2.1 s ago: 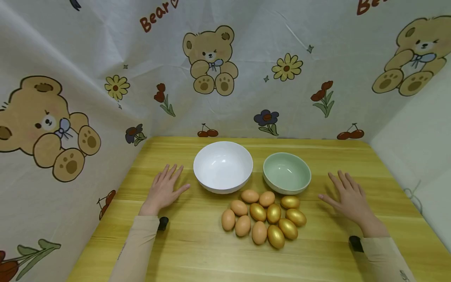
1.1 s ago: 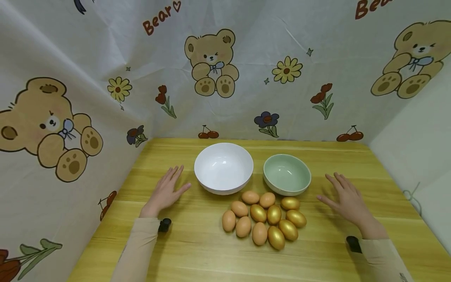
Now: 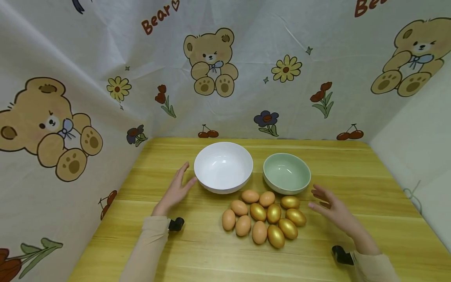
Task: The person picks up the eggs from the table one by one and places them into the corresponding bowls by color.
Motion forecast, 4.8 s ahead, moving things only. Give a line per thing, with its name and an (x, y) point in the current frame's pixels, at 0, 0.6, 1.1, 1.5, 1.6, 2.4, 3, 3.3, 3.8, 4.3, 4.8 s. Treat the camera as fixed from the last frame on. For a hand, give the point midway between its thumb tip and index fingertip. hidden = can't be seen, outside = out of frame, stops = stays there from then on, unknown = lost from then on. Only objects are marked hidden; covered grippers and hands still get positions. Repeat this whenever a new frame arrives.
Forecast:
golden egg: (296, 217) (296, 217) (296, 217) (296, 217) (296, 217) (295, 216) (300, 215) (300, 205) (280, 175) (240, 161) (223, 158)
left hand: (194, 170) (199, 172) (202, 171) stops
right hand: (316, 195) (308, 210) (304, 217) (303, 217) (302, 217) (301, 217) (305, 216) (306, 205) (286, 177) (244, 161) (226, 158)

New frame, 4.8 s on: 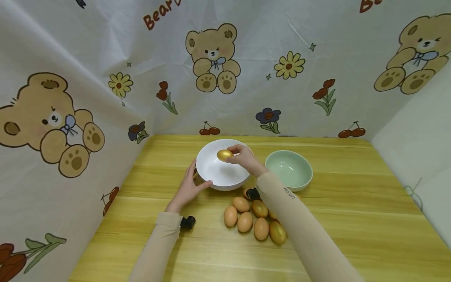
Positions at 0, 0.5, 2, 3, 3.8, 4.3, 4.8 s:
golden egg: (225, 155) (226, 160) (228, 165) stops
right hand: (228, 155) (230, 161) (226, 148) (287, 190) (309, 195) (303, 199) (299, 199)

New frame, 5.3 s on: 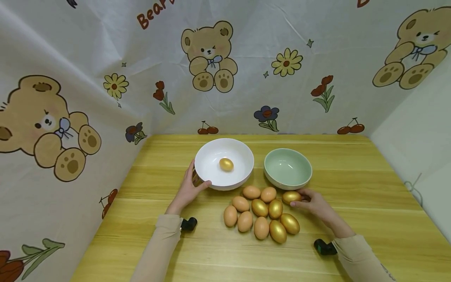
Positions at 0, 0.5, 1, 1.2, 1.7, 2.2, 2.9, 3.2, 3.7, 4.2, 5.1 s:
golden egg: (292, 197) (293, 200) (296, 202) (296, 200) (286, 176) (267, 163) (240, 159) (233, 159) (223, 163) (219, 169) (220, 178)
right hand: (296, 199) (297, 201) (300, 203) (300, 202) (290, 177) (270, 164) (242, 159) (235, 160) (225, 164) (222, 169) (223, 178)

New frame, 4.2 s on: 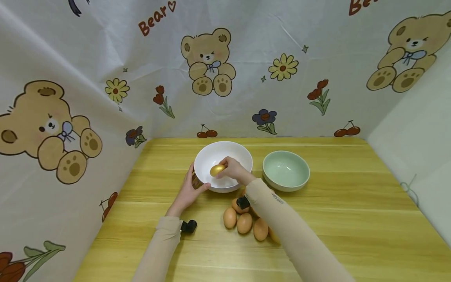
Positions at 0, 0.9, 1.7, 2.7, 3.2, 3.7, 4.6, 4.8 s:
golden egg: (218, 170) (219, 179) (226, 175) stops
right hand: (221, 171) (222, 180) (222, 168) (244, 176) (267, 198) (285, 212) (292, 224) (291, 224)

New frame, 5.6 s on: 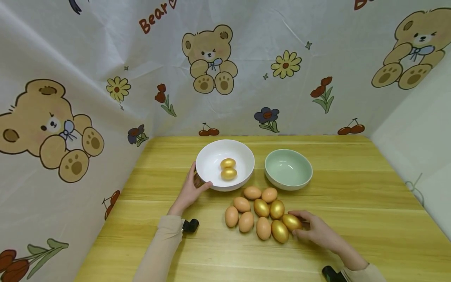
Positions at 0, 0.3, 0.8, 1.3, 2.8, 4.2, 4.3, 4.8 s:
golden egg: (292, 222) (293, 221) (295, 215) (284, 199) (236, 161) (231, 167) stops
right hand: (294, 223) (295, 222) (296, 215) (286, 199) (238, 162) (233, 169) (233, 170) (237, 175)

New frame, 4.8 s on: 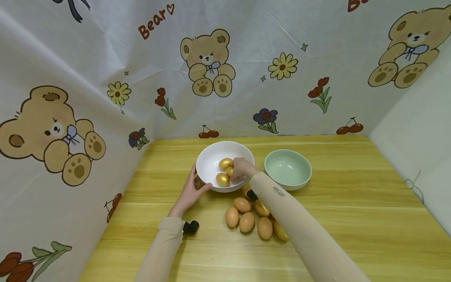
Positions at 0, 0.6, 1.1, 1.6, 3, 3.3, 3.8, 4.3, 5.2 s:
right hand: (237, 176) (235, 170) (236, 163) (236, 161) (266, 189) (272, 199) (280, 204) (282, 207) (282, 211)

